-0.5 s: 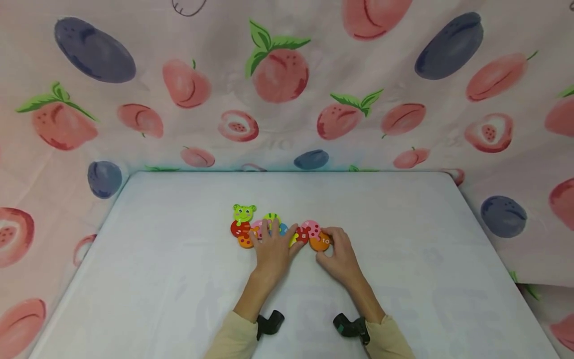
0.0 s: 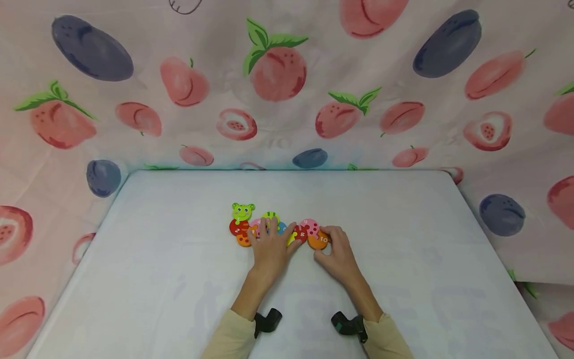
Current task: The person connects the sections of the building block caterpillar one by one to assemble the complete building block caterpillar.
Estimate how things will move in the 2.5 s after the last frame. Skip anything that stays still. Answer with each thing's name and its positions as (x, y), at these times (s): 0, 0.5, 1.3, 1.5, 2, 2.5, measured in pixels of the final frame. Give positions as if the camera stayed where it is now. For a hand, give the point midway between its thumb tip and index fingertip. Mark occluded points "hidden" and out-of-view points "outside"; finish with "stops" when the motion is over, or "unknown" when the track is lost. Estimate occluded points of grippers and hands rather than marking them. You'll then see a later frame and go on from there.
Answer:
left hand: (300, 232) (299, 232) (299, 232) (298, 232) (294, 230) (289, 230)

